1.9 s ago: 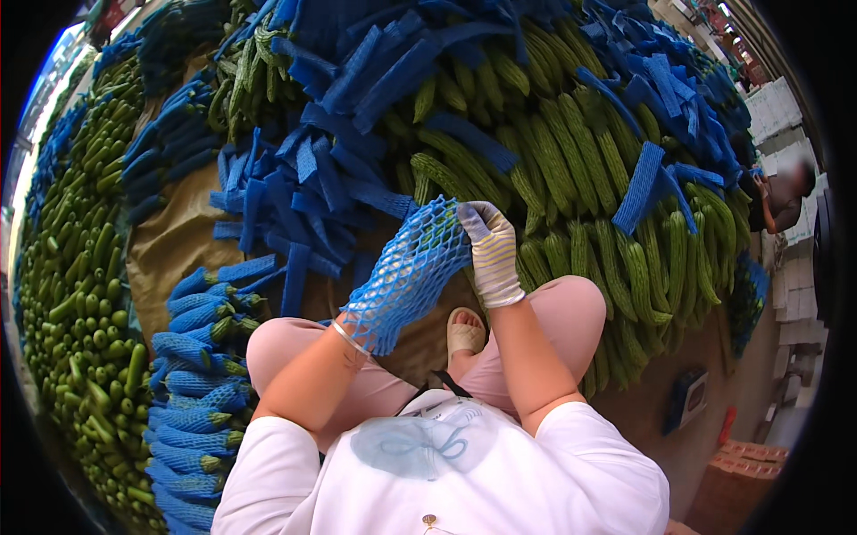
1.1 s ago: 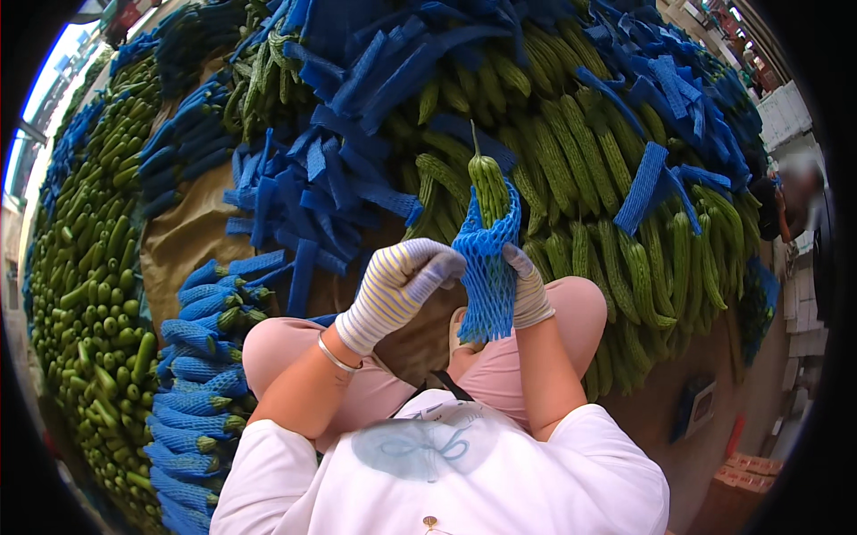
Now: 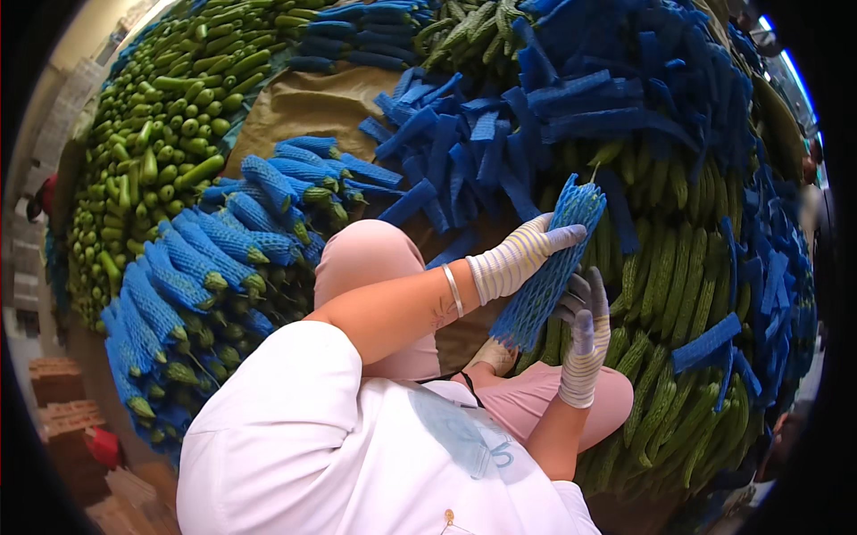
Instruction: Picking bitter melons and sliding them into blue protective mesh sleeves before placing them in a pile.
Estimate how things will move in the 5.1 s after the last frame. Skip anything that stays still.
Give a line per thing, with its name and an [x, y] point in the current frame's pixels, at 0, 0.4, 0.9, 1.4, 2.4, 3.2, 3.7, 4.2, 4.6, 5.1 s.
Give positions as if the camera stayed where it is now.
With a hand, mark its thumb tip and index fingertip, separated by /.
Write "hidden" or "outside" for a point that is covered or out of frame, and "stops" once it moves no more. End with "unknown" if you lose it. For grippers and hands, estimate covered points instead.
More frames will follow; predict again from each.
green bitter melon: [552, 261] [295, 184] stops
blue foam mesh sleeve: [549, 265] [289, 179] stops
green bitter melon: [580, 224] [580, 224] [580, 224] [580, 224] [580, 224] [580, 224] [580, 224] [580, 224] [579, 229] [602, 224]
blue foam mesh sleeve: [620, 210] [620, 210] [620, 210] [622, 215] [577, 267] [553, 262] [523, 242] [497, 222] [502, 252] [511, 262]
left hand: [583, 231]/[582, 233] [266, 148]/[262, 149] [268, 151]/[248, 137] [503, 265]/[512, 234] [573, 248]/[574, 243] [538, 220]/[552, 218] [535, 254]/[547, 245] [551, 234]/[564, 205] [537, 273]/[562, 223] [546, 284]/[578, 244]
right hand: [588, 315]/[593, 269] [597, 308]/[606, 287] [545, 296]/[556, 275] [590, 182]/[607, 171] [592, 269]/[587, 258] [511, 284]/[511, 277] [484, 286]/[484, 279] [566, 238]/[575, 236] [579, 253]/[601, 248] [591, 254]/[572, 239]

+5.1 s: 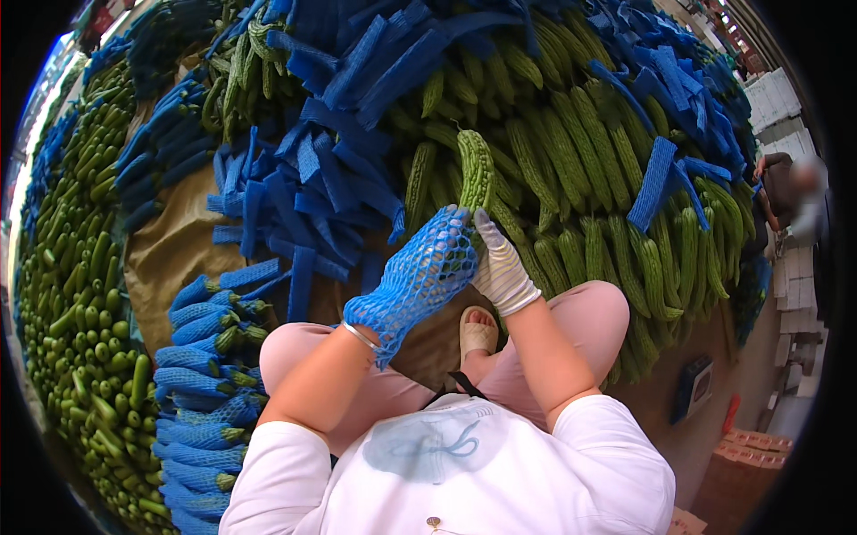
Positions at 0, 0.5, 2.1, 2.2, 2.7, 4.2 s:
green bitter melon: [475, 174] [432, 246] [229, 283] [195, 353] [208, 321] hidden
blue foam mesh sleeve: [418, 278] [425, 249] [222, 281] [188, 354] [201, 318] hidden
left hand: [464, 270]/[465, 216] [443, 269]/[449, 237] [192, 270]/[204, 259] [166, 347]/[165, 346] [190, 294]/[167, 285] [387, 222]/[383, 199]
right hand: [485, 212]/[457, 209] [472, 194]/[472, 192] [529, 221]/[508, 195] [522, 233]/[513, 217] [473, 241]/[468, 223] [393, 112]/[419, 85]

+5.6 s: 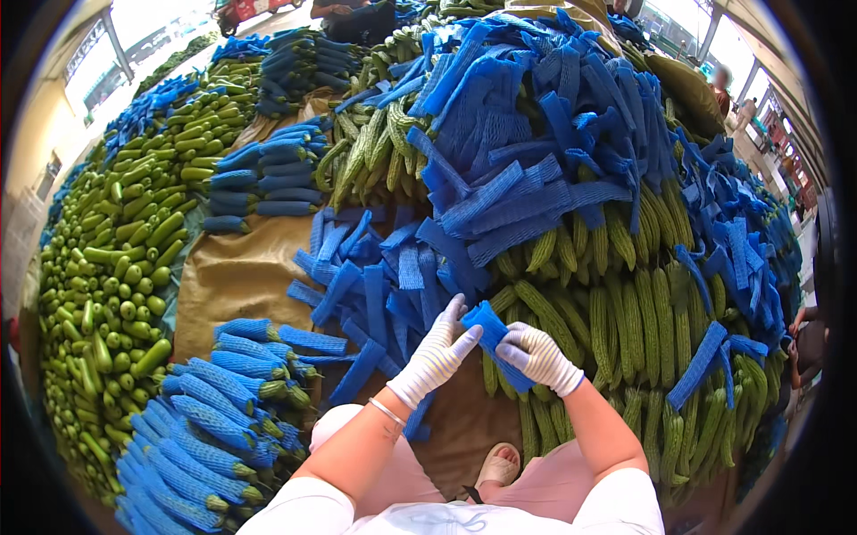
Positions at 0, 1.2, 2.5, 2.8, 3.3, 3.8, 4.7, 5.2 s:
green bitter melon: [548, 318] [548, 318] [548, 318] [548, 318] [548, 318] [548, 318] [549, 306] [563, 338]
blue foam mesh sleeve: [495, 344] [499, 353] [465, 396] [544, 344] [514, 389] [491, 384] [451, 385] [488, 411]
left hand: [478, 332]/[467, 303] [513, 365]/[515, 364] [543, 421]/[555, 406] [515, 389]/[523, 377] [507, 391]/[514, 378] [497, 377]/[513, 356] [503, 370]/[494, 332] [523, 403]/[540, 362]
right hand: [502, 348]/[502, 347] [511, 380]/[509, 347] [500, 385]/[498, 381] [522, 368]/[525, 367] [484, 419]/[483, 411] [448, 446]/[451, 432] [568, 340]/[583, 322] [538, 371]/[530, 357]

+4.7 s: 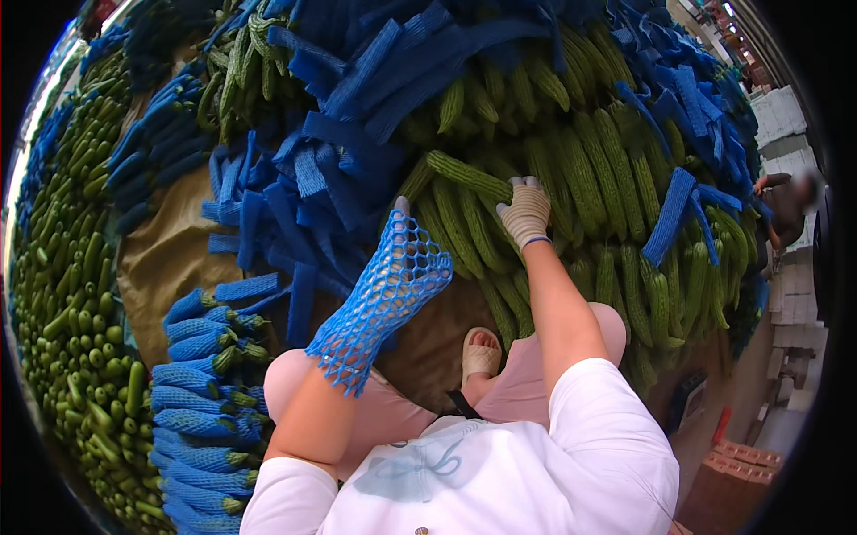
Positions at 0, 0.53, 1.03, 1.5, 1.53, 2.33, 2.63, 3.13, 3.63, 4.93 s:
green bitter melon: [474, 178] [493, 211] [458, 270] [443, 266] [451, 263] [445, 312] [248, 381] [201, 432] [177, 412] hidden
blue foam mesh sleeve: [383, 297] [425, 322] [410, 337] [443, 276] [451, 274] [447, 357] [263, 427] [196, 432] [171, 412] hidden
left hand: [437, 263]/[417, 222] [469, 296]/[472, 245] [462, 321]/[469, 310] [436, 312]/[449, 280] [438, 306]/[450, 269] [472, 291]/[412, 222] [168, 283]/[202, 245] [169, 422]/[151, 430] [395, 254]/[378, 213] [434, 271]/[438, 245]
right hand: [505, 210]/[517, 187] [475, 255]/[463, 241] [460, 309]/[444, 297] [485, 208]/[481, 206] [490, 206]/[487, 204] [449, 342]/[465, 276] [530, 288]/[529, 251] [523, 290]/[525, 261] [427, 229]/[427, 204] [470, 271]/[456, 266]

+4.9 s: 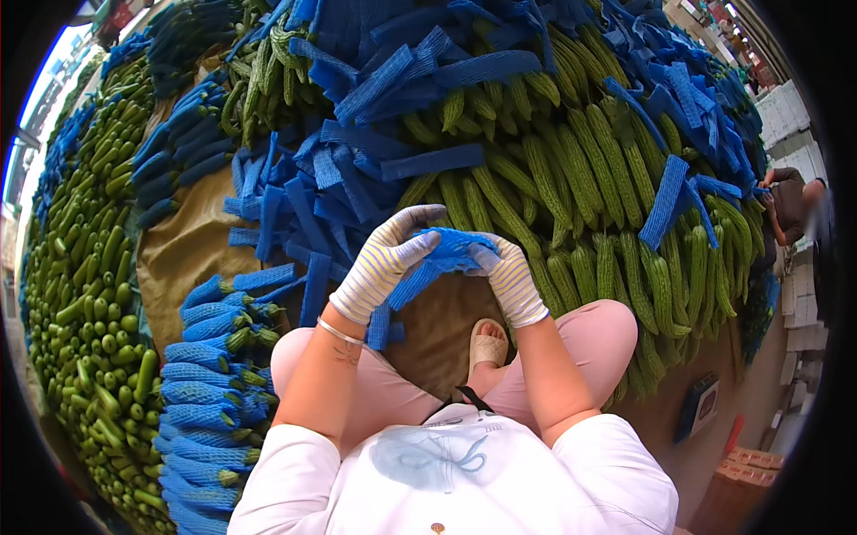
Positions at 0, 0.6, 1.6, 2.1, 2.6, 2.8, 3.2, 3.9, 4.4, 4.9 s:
green bitter melon: [506, 209] [506, 209] [506, 209] [506, 209] [506, 209] [500, 201] [460, 202] [470, 260] [493, 302] [178, 397]
blue foam mesh sleeve: [439, 258] [472, 236] [464, 245] [432, 248] [388, 275] [406, 281] [429, 296] [464, 255] [487, 293] [177, 372]
left hand: [437, 233]/[442, 213] [437, 260]/[442, 248] [449, 254]/[455, 238] [444, 263]/[455, 241] [409, 219]/[416, 191] [459, 228]/[442, 209] [480, 286]/[462, 231] [454, 278]/[462, 255] [448, 305]/[443, 281] [157, 367]/[146, 363]
right hand: [473, 243]/[462, 240] [458, 251]/[455, 243] [466, 258]/[465, 250] [419, 314]/[417, 304] [442, 276]/[437, 275] [519, 246]/[533, 228] [478, 244]/[461, 242] [503, 215]/[499, 216] [503, 271]/[475, 255] [533, 257]/[522, 223]

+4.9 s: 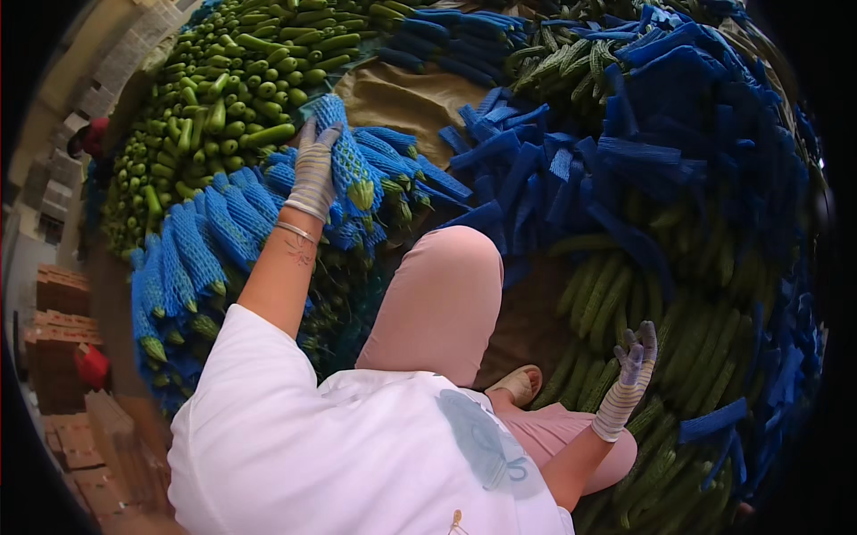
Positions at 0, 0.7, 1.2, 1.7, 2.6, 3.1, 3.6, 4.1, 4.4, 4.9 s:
green bitter melon: hidden [620, 301] [620, 301] [620, 301] [620, 301] [620, 301] [620, 301] [608, 307] [634, 290] [605, 304]
blue foam mesh sleeve: [639, 245] [639, 245] [645, 260] [609, 280] [595, 271] [593, 272] [576, 269] [539, 294] [542, 302] [555, 297]
left hand: [338, 126]/[324, 117] [579, 180]/[585, 158] [582, 270]/[592, 251] [613, 234]/[612, 244] [591, 314]/[605, 310] [581, 260]/[592, 263] [602, 277]/[621, 275] [582, 299]/[601, 271] [575, 325]/[601, 302] [597, 330]/[605, 331]
right hand: [641, 347]/[648, 325] [633, 300]/[647, 293] [668, 264]/[662, 273] [626, 270]/[618, 277] [602, 296]/[602, 293] [600, 284]/[599, 278] [547, 301]/[543, 294] [579, 341]/[600, 337] [625, 313]/[612, 298] [621, 314]/[617, 313]

